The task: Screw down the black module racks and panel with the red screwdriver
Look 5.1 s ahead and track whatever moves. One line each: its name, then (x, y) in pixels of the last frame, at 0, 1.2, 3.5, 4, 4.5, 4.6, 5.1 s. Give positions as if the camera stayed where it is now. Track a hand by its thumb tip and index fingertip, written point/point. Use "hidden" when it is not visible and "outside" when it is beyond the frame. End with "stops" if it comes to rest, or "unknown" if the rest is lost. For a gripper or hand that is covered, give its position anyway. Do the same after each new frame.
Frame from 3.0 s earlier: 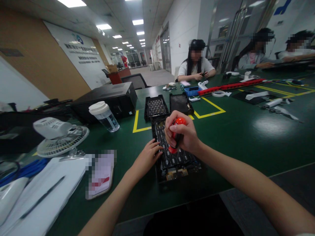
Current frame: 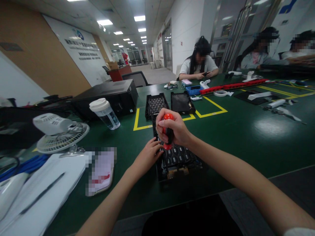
red and black screwdriver: (168, 134) (165, 143) (164, 145) stops
right hand: (145, 120)/(149, 121) (135, 139)/(142, 137) (136, 133)/(137, 135) (148, 122)/(137, 132) (149, 125)/(140, 131) (148, 126)/(140, 132) (148, 132)/(144, 133)

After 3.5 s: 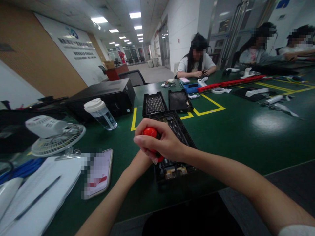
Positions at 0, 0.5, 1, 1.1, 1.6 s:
right hand: (124, 136)/(127, 137) (138, 124)/(127, 134) (139, 126)/(130, 133) (139, 128)/(131, 134) (138, 134)/(135, 135)

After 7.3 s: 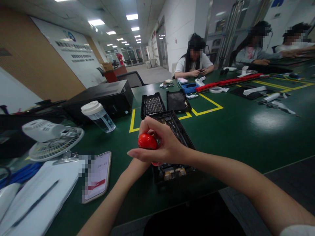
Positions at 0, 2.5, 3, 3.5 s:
right hand: (117, 156)/(134, 140) (128, 143)/(120, 145) (130, 147)/(127, 138) (129, 153)/(136, 136)

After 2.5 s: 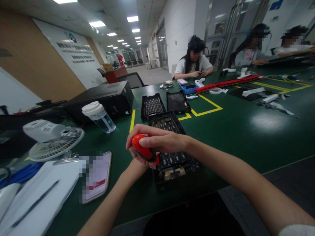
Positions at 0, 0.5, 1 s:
right hand: (129, 141)/(121, 144) (130, 145)/(128, 137) (130, 151)/(137, 135)

